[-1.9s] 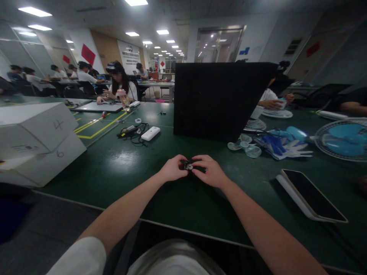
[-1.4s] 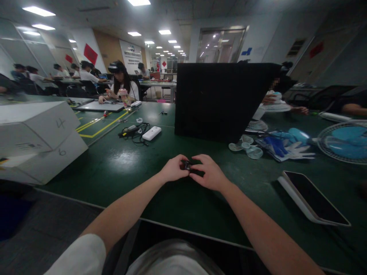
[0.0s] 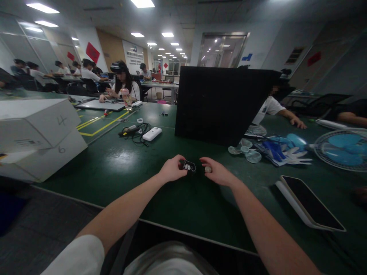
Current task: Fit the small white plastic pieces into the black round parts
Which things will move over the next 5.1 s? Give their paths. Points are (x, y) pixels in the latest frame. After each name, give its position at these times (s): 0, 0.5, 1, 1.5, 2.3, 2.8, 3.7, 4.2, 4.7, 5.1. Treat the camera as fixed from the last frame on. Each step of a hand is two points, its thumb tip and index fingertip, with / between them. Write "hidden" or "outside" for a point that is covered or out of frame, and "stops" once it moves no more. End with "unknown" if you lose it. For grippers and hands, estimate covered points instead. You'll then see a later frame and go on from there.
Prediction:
black plastic gear housing: (189, 167) (188, 166) (188, 167) (186, 166) (188, 167) (187, 167) (139, 149) (132, 152) (136, 154) (137, 155)
white plastic gear with shaft: (208, 169) (202, 166) (201, 168) (195, 166) (194, 167) (195, 168) (145, 148) (136, 156) hidden hidden
left hand: (186, 172)/(185, 161) (186, 172)/(185, 161) (185, 172)/(186, 161) (185, 173)/(186, 162) (187, 172)/(187, 162) (189, 172)/(187, 162) (142, 150)/(139, 145) (134, 154)/(134, 148) (143, 154)/(138, 146) (143, 157)/(140, 151)
right hand: (207, 173)/(199, 160) (203, 167)/(206, 161) (203, 169)/(201, 170) (198, 165)/(197, 166) (217, 151)/(209, 155) (230, 150)/(217, 155) (231, 150)/(217, 156) (230, 150)/(217, 155) stops

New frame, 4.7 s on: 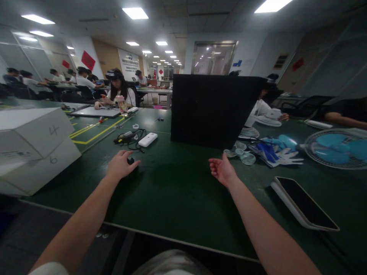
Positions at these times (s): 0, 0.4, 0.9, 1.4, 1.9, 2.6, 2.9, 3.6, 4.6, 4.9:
black plastic gear housing: (131, 160) (132, 162) (132, 162) (184, 170) (209, 174) (192, 162) (187, 172) (181, 170) (185, 170) (182, 167)
flat white plastic gear: hidden hidden hidden hidden hidden hidden hidden (189, 167) (186, 171) (181, 167)
white plastic gear with shaft: hidden hidden hidden hidden hidden (201, 173) hidden hidden hidden (208, 166)
left hand: (138, 161)/(133, 153) (139, 163)/(136, 158) (138, 164)/(136, 161) (188, 176)/(187, 171) (214, 179)/(210, 172) (191, 165)/(190, 153) (183, 178)/(187, 164) (182, 176)/(184, 165) (184, 176)/(184, 165) (180, 171)/(180, 162)
right hand: (224, 153)/(211, 159) (223, 153)/(211, 160) (224, 153)/(211, 159) (227, 153)/(213, 158) (227, 153)/(213, 158) (192, 172)/(193, 163) (190, 176)/(188, 166) (190, 170)/(189, 168) (198, 167)/(196, 165) (208, 168)/(213, 163)

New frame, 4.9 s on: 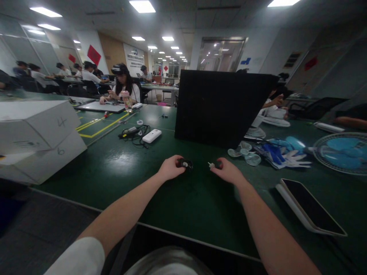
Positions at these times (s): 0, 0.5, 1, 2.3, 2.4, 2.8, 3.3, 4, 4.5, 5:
black plastic gear housing: (185, 164) (186, 166) (187, 168) (188, 169) (189, 169) (188, 169) (164, 160) (130, 151) (140, 156) (141, 156)
flat white plastic gear: (185, 164) (186, 166) (188, 170) hidden hidden hidden hidden hidden (208, 187) (208, 187)
white plastic gear with shaft: (212, 165) (206, 161) (195, 168) (195, 169) (195, 169) (195, 169) (170, 161) (135, 154) (147, 155) (153, 161)
left hand: (184, 169)/(184, 159) (184, 171)/(185, 161) (186, 174)/(188, 164) (187, 175)/(189, 164) (188, 175)/(189, 164) (187, 175)/(189, 164) (163, 166)/(166, 156) (128, 153)/(132, 145) (135, 156)/(141, 151) (141, 159)/(144, 150)
right hand: (212, 167)/(216, 162) (209, 163)/(207, 161) (197, 169)/(196, 167) (242, 155)/(226, 155) (244, 155)/(227, 154) (247, 155)/(226, 153) (246, 155)/(227, 155) (244, 155)/(226, 154) (238, 152)/(221, 156) (237, 152)/(220, 156)

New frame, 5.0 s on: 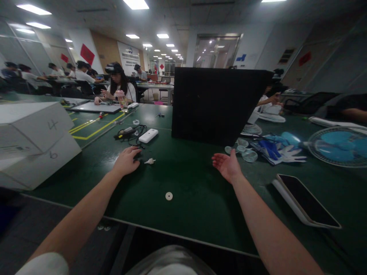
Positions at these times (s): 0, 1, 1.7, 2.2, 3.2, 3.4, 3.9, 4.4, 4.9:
black plastic gear housing: (138, 157) hidden (197, 163) (190, 163) (186, 167) (187, 169) (186, 166) (185, 163) (174, 153)
flat white plastic gear: (169, 196) (169, 196) (169, 196) (169, 196) (198, 169) (193, 167) (188, 166) (186, 164) (173, 152)
white plastic gear with shaft: (150, 161) hidden hidden hidden hidden hidden hidden hidden (185, 162)
left hand: (138, 160)/(141, 151) (174, 196)/(177, 173) (201, 167)/(201, 157) (190, 174)/(191, 155) (187, 172)/(188, 161) (189, 174)/(190, 163) (188, 171)/(188, 161) (183, 166)/(183, 156) (171, 154)/(168, 147)
right hand: (233, 149)/(217, 154) (234, 149)/(217, 154) (218, 151)/(211, 154) (194, 171)/(193, 160) (198, 172)/(198, 168) (195, 171)/(194, 170) (193, 170)/(190, 168) (198, 165)/(195, 163) (190, 171)/(182, 168)

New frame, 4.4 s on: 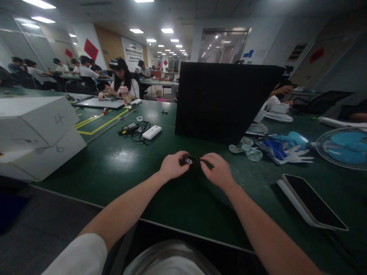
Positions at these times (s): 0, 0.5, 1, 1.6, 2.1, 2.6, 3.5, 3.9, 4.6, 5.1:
black plastic gear housing: (189, 160) (177, 150) (187, 160) (188, 163) (187, 158) (186, 156) (140, 150) (130, 149) (135, 151) (131, 151)
flat white plastic gear: (189, 161) (175, 149) (187, 162) (189, 163) hidden hidden hidden hidden (154, 175) hidden
white plastic gear with shaft: hidden (188, 160) (202, 156) (194, 164) (194, 158) (194, 157) (145, 150) (135, 152) (142, 152) (144, 152)
left hand: (187, 163)/(187, 153) (174, 151)/(172, 143) (186, 165)/(187, 154) (188, 167)/(189, 158) (187, 163)/(187, 153) (188, 161)/(186, 152) (142, 153)/(140, 146) (127, 151)/(130, 141) (140, 155)/(140, 143) (154, 168)/(153, 166)
right hand: (202, 163)/(199, 160) (194, 168)/(185, 165) (204, 155)/(202, 154) (196, 161)/(194, 163) (230, 148)/(208, 153) (240, 150)/(217, 148) (238, 150)/(218, 149) stops

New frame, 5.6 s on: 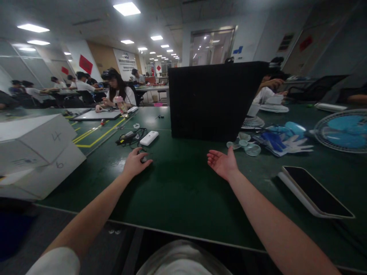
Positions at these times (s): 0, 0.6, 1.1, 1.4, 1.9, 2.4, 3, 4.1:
black plastic gear housing: (140, 156) (205, 165) (187, 160) (190, 162) (181, 160) (185, 167) stops
white plastic gear with shaft: (144, 159) (170, 162) (197, 165) (198, 163) (199, 159) (205, 156) (211, 161) (193, 164)
left hand: (151, 160)/(148, 154) (209, 168)/(207, 164) (180, 146)/(188, 150) (190, 167)/(189, 153) (179, 164)/(178, 154) (188, 175)/(188, 163) (186, 171)/(185, 160) (185, 172)/(184, 161)
right hand: (232, 147)/(213, 149) (230, 147)/(213, 150) (193, 169)/(196, 152) (192, 172)/(191, 155) (202, 172)/(205, 170) (194, 169)/(192, 169) (211, 162)/(204, 157) (196, 161)/(194, 161)

